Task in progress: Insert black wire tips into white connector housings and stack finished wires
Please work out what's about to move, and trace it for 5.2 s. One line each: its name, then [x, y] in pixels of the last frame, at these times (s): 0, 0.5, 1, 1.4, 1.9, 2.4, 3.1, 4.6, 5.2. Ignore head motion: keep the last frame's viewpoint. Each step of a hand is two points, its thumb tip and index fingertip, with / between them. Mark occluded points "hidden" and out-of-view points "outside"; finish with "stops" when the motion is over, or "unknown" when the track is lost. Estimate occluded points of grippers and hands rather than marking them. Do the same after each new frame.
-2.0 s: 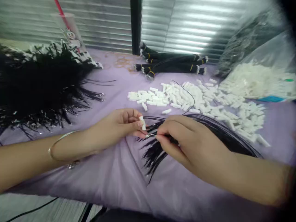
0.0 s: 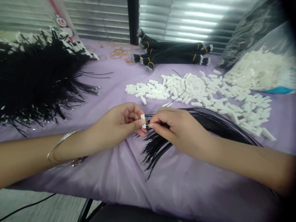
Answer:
small bunch of black wires: [152, 125] [153, 125] [151, 124] [152, 125] [156, 119] stops
right hand: [153, 125]/[155, 131] [156, 125]/[156, 130] [152, 125]/[152, 131] [155, 128]/[152, 130] [158, 157]/[156, 161] [161, 149]/[163, 153] [161, 118]/[162, 125] [163, 143]/[165, 150] [165, 141]/[160, 144]

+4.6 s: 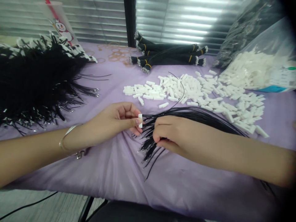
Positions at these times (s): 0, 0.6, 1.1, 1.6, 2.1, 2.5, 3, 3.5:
white connector housing: [140, 121] [140, 121] [140, 120] [140, 120] [140, 121] [141, 122] [137, 115] [148, 116]
small bunch of black wires: [153, 117] [153, 117] [148, 120] [151, 117] [151, 118] [150, 119] [151, 111] [165, 116]
right hand: [159, 142]/[162, 148] [161, 139]/[156, 142] [153, 130]/[154, 131] [157, 119]/[161, 125] [157, 120]/[159, 125] [152, 118]/[155, 125] [149, 149]/[147, 143] [158, 117]/[157, 113]

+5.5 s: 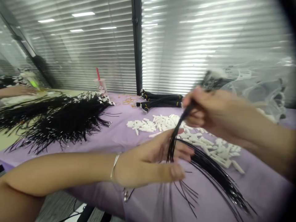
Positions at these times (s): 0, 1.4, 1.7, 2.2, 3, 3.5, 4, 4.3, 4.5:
white connector housing: hidden hidden hidden [135, 127] [133, 128] [137, 136] stops
small bunch of black wires: hidden hidden hidden hidden [140, 144] [144, 139] [143, 142] stops
right hand: [196, 86]/[187, 105] [172, 153]/[173, 156] [170, 152]/[173, 155] [150, 150]/[151, 153] [142, 143]/[141, 145] [145, 140]/[147, 144] [146, 143]/[148, 146] stops

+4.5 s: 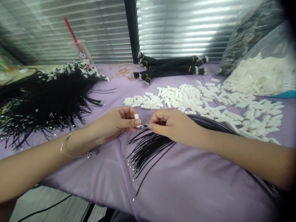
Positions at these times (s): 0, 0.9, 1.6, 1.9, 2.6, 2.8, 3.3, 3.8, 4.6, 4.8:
white connector housing: [137, 120] [139, 122] [140, 119] [140, 121] [140, 119] [137, 114] [137, 115] [139, 119] [140, 125] [140, 124]
small bunch of black wires: [146, 126] [146, 126] [146, 124] [146, 125] [151, 122] [149, 121] [143, 120] [147, 121] [147, 124] [146, 125]
left hand: [145, 123]/[138, 119] [146, 125]/[137, 120] [145, 122]/[140, 117] [142, 123]/[143, 118] [145, 121]/[142, 117] [141, 115]/[138, 111] [141, 117]/[139, 113] [143, 121]/[143, 119] [143, 126]/[144, 122] [143, 125]/[144, 122]
right hand: [152, 127]/[152, 130] [152, 128]/[152, 132] [150, 124]/[146, 126] [150, 126]/[150, 122] [149, 123]/[147, 122] [141, 135]/[141, 136] [146, 122]/[145, 126] [149, 119]/[153, 124] [148, 122]/[150, 128] [147, 122]/[148, 127]

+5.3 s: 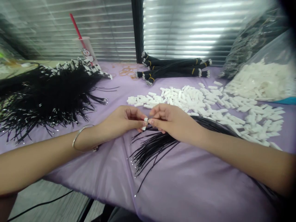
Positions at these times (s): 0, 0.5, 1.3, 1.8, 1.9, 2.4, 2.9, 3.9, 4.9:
white connector housing: [145, 124] [146, 125] [143, 120] [142, 116] [142, 116] [141, 117] [142, 118] stops
small bunch of black wires: [152, 128] [153, 128] [152, 120] [155, 118] [155, 117] [154, 116] [151, 117] [151, 121] [151, 120]
left hand: [149, 126]/[148, 123] [150, 127]/[148, 126] [146, 123]/[148, 119] [147, 120]/[151, 113] [146, 122]/[152, 109] [144, 121]/[150, 114] [144, 123]/[149, 114] [144, 122]/[145, 115] [144, 122]/[145, 115]
right hand: [149, 121]/[151, 120] [149, 122]/[151, 117] [154, 143]/[153, 145] [147, 153]/[146, 155] [148, 153]/[147, 155] [148, 140]/[141, 140] [153, 129]/[157, 135] [159, 125]/[161, 128] [159, 125]/[161, 128]

